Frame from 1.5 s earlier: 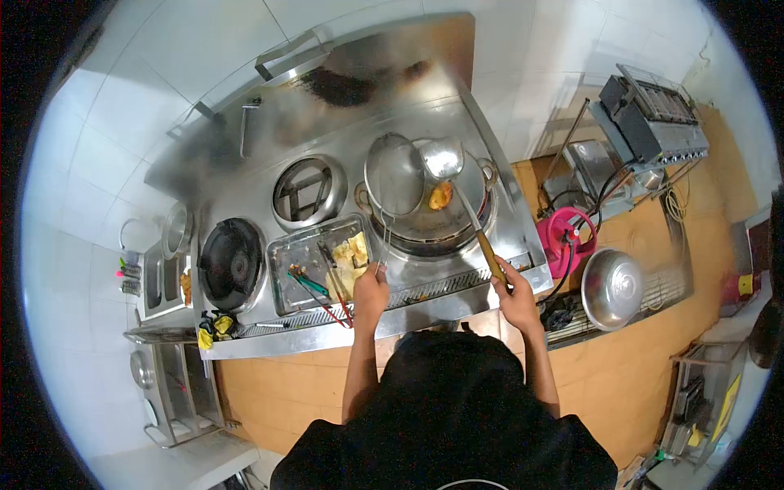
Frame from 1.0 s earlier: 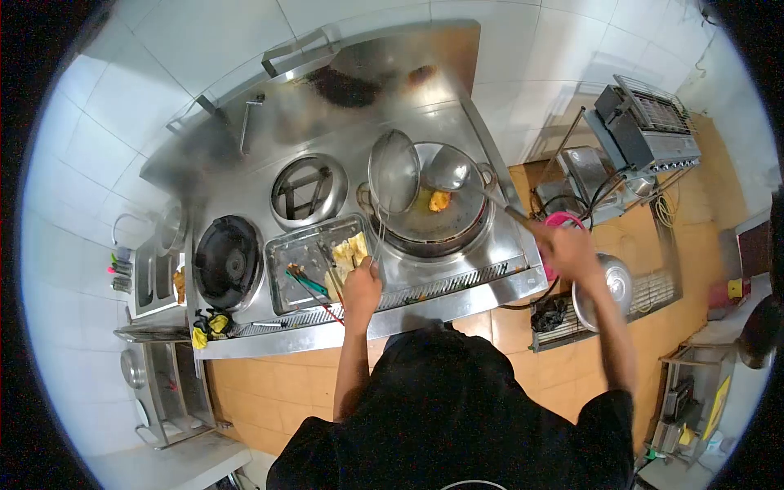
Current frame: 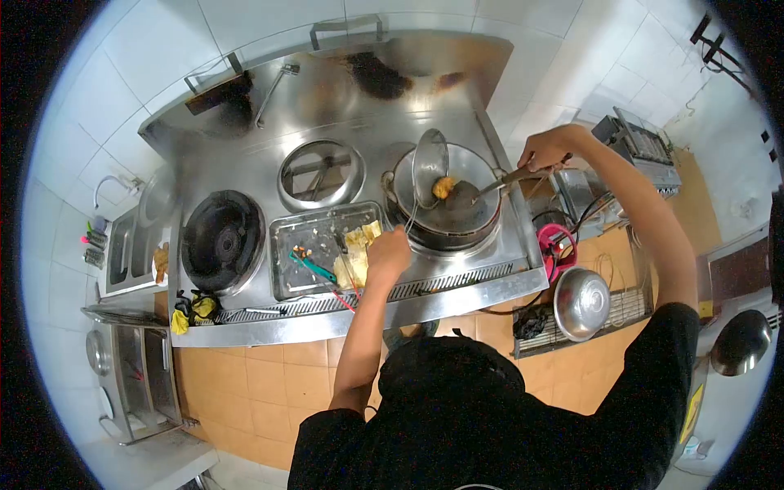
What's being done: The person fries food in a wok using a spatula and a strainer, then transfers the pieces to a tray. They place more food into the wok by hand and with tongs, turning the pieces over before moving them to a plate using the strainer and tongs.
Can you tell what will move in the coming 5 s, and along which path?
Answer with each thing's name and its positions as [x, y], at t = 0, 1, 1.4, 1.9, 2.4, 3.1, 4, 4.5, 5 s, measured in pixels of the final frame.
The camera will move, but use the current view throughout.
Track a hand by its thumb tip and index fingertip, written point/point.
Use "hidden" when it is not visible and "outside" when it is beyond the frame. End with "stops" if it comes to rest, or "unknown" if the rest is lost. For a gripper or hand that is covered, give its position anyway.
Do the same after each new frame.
round wire mesh strainer: [428, 174] [425, 186] [432, 188] [442, 198] [442, 188] [448, 207] [447, 167] [460, 170] [455, 170]
metal spatula with wooden handle: [495, 186] [487, 177] [487, 197] [486, 222] [489, 212] [497, 219] [496, 189] [471, 211] [469, 205]
golden fried food piece: [443, 187] [433, 178] [443, 180] hidden hidden hidden [436, 161] [448, 164] [438, 174]
left hand: [400, 235]/[398, 236] [404, 252]/[405, 262] [408, 257]/[407, 266] [415, 260]/[408, 265] [421, 256]/[413, 260] [425, 263]/[419, 269] [425, 242]/[424, 253] [463, 242]/[458, 252] [466, 242]/[463, 252]
right hand: [537, 168]/[529, 175] [551, 213]/[541, 200] [529, 254]/[525, 234] [527, 271]/[522, 250] [531, 256]/[522, 235] [541, 252]/[530, 234] [537, 258]/[533, 233] [477, 269]/[468, 258] [482, 286]/[488, 253]

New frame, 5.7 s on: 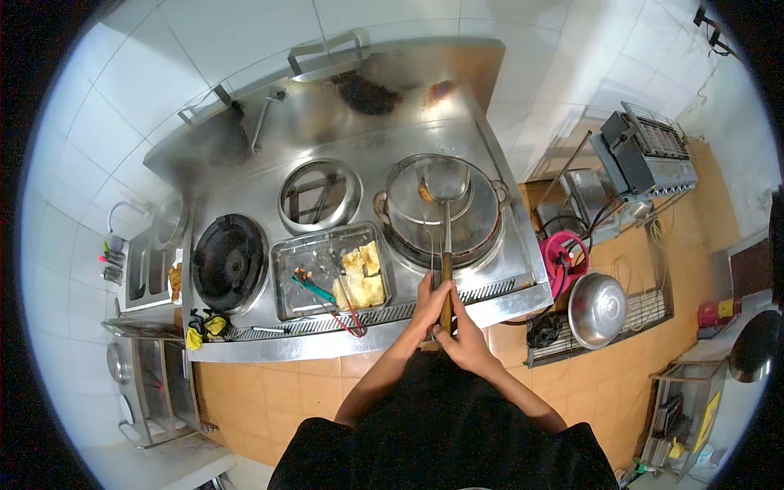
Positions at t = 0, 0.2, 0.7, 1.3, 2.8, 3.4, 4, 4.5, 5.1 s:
round wire mesh strainer: [429, 201] [426, 201] [421, 196] [391, 181] [288, 279] [299, 278] [313, 277] [313, 279] [293, 284]
metal spatula with wooden handle: [447, 243] [447, 243] [442, 239] [414, 238] [305, 321] [314, 321] [329, 312] [329, 313] [319, 310]
red-handled metal tongs: [342, 298] [342, 298] [342, 298] [342, 298] [351, 304] [349, 299] [356, 294] [364, 293] [378, 283]
golden fried food piece: [425, 191] [422, 187] [420, 182] [389, 167] [288, 266] [300, 264] [311, 262] [311, 265] [287, 272]
left hand: [452, 278]/[446, 276] [451, 277]/[444, 273] [453, 278]/[446, 270] [415, 284]/[407, 270] [285, 365]/[285, 353] [294, 360]/[293, 343] [310, 359]/[299, 346] [314, 360]/[298, 353] [330, 354]/[312, 356]
right hand: [438, 327]/[457, 287] [445, 321]/[458, 286] [474, 310]/[471, 295] [429, 316]/[420, 306] [370, 338]/[380, 316] [365, 336]/[378, 315] [370, 331]/[386, 312] [379, 331]/[394, 310] [405, 317]/[409, 294]

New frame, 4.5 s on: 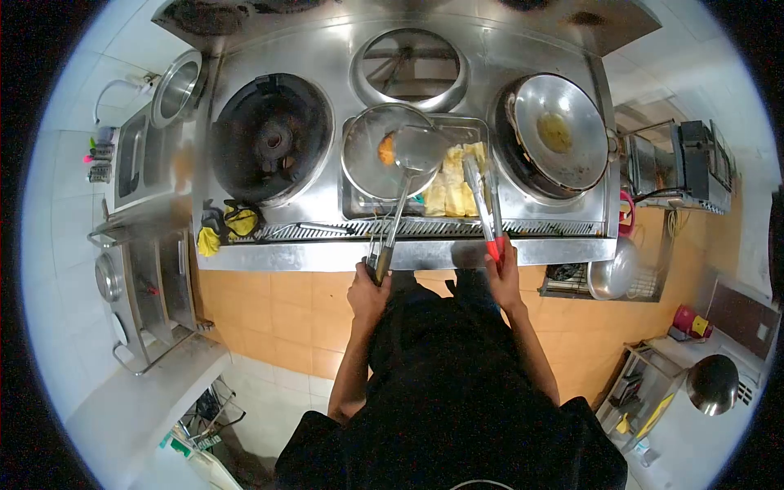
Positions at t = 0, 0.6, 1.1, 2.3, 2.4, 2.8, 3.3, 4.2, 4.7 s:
round wire mesh strainer: [390, 168] [361, 171] [362, 170] [368, 164] stops
red-handled metal tongs: [486, 207] [504, 199] [508, 204] [487, 204] [484, 195] [489, 193] [497, 195] [502, 198] [505, 198]
golden fried food piece: [387, 149] [354, 154] [354, 154] [368, 145] stops
left hand: [387, 273]/[365, 261] [409, 267]/[384, 266] [411, 266]/[392, 267] [382, 270]/[356, 258] [383, 271]/[357, 257] [391, 272]/[364, 255] [427, 203]/[425, 196] [464, 159]/[470, 143] [467, 155]/[471, 140]
right hand: [489, 253]/[506, 232] [517, 243]/[522, 217] [523, 245]/[523, 219] [513, 215]/[513, 187] [515, 207]/[519, 187] [519, 200]/[522, 186] [517, 216]/[522, 203] [510, 240]/[517, 224] [511, 240]/[519, 221]

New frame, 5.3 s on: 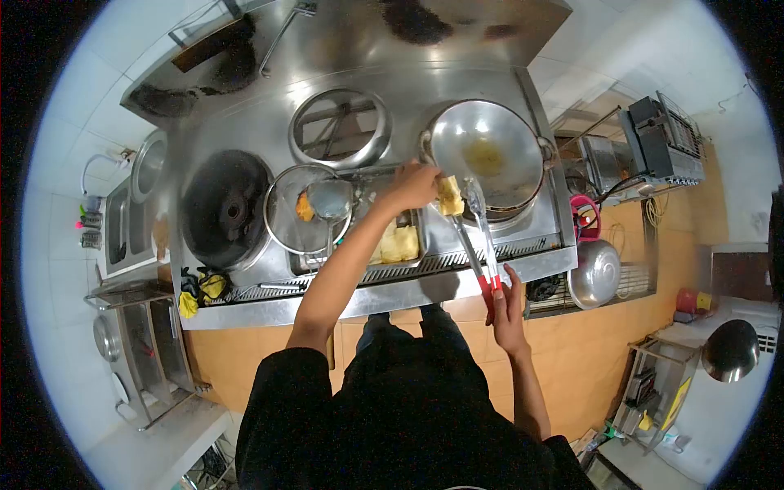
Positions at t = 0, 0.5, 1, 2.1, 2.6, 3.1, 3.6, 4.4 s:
red-handled metal tongs: [478, 241] [507, 195] [504, 146] [506, 143] [545, 161] [509, 131] [492, 114] [495, 129]
pale yellow food piece: [450, 196] [475, 165] [471, 129] [472, 129] [469, 135] [469, 135] [469, 135] [476, 151]
left hand: [431, 184]/[439, 175] [466, 154]/[466, 148] [460, 134]/[458, 125] [469, 150]/[472, 141] [437, 206]/[449, 189] [390, 266]/[397, 241] [378, 288]/[384, 262] [378, 285]/[382, 259]
right hand: [500, 287]/[506, 264] [531, 224]/[534, 207] [531, 164]/[531, 149] [532, 151]/[533, 138] [571, 180]/[570, 164] [537, 147]/[537, 131] [531, 114]/[524, 107] [532, 125]/[530, 122]

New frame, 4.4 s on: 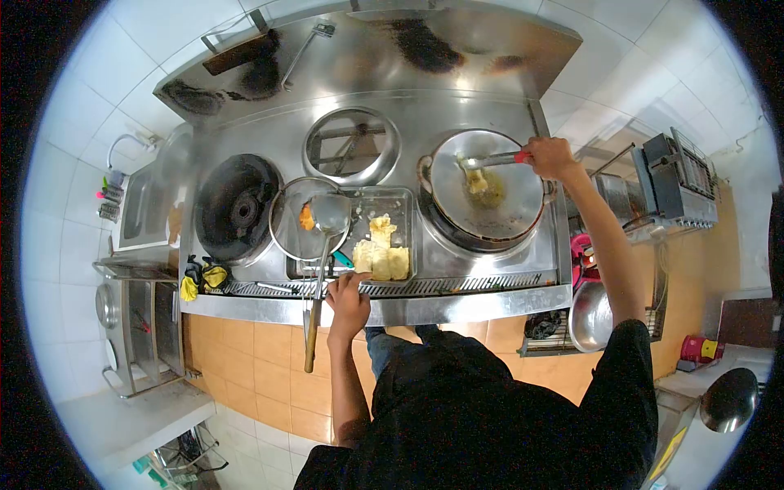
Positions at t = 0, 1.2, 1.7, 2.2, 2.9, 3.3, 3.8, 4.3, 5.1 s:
red-handled metal tongs: [494, 159] [490, 155] [496, 160] [494, 171] [498, 175] [491, 175] [500, 170] [499, 172] [536, 215]
right hand: [531, 156]/[529, 153] [526, 165]/[518, 152] [526, 171]/[522, 158] [520, 184]/[518, 173] [521, 194]/[517, 184] [516, 189]/[514, 179] [519, 187]/[520, 179] [516, 189]/[516, 180] [557, 228]/[556, 216]

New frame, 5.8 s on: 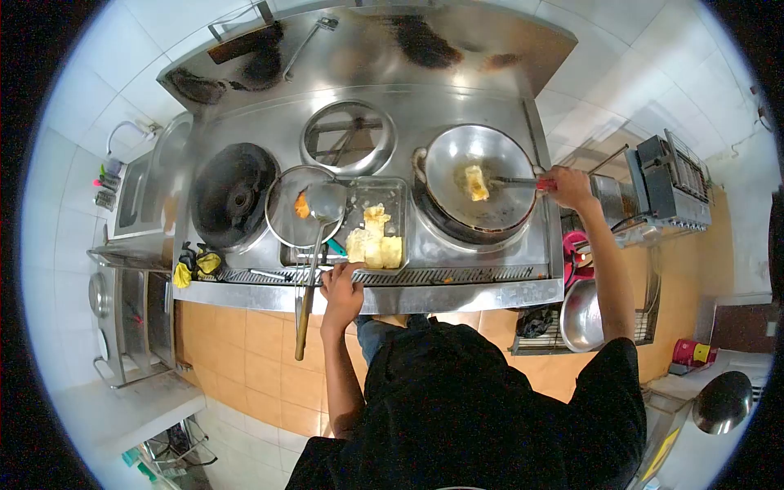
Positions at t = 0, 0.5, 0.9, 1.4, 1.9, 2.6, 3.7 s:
metal spatula with wooden handle: [314, 266] [314, 266] [314, 266] [314, 266] [314, 266] [317, 255] [380, 213]
red-handled metal tongs: [521, 184] [537, 187] [507, 210] [502, 228] [500, 228] [487, 228] [499, 212]
left hand: [357, 285]/[361, 264] [363, 279]/[371, 258] [486, 257]/[485, 252] [500, 254]/[497, 253] [321, 289]/[300, 277] [311, 307]/[293, 297] [359, 268]/[350, 260]
right hand: [543, 185]/[543, 178] [563, 195]/[562, 188] [521, 228]/[511, 232] [515, 243]/[497, 240] [508, 244]/[489, 236] [491, 248]/[473, 240] [511, 240]/[497, 247]

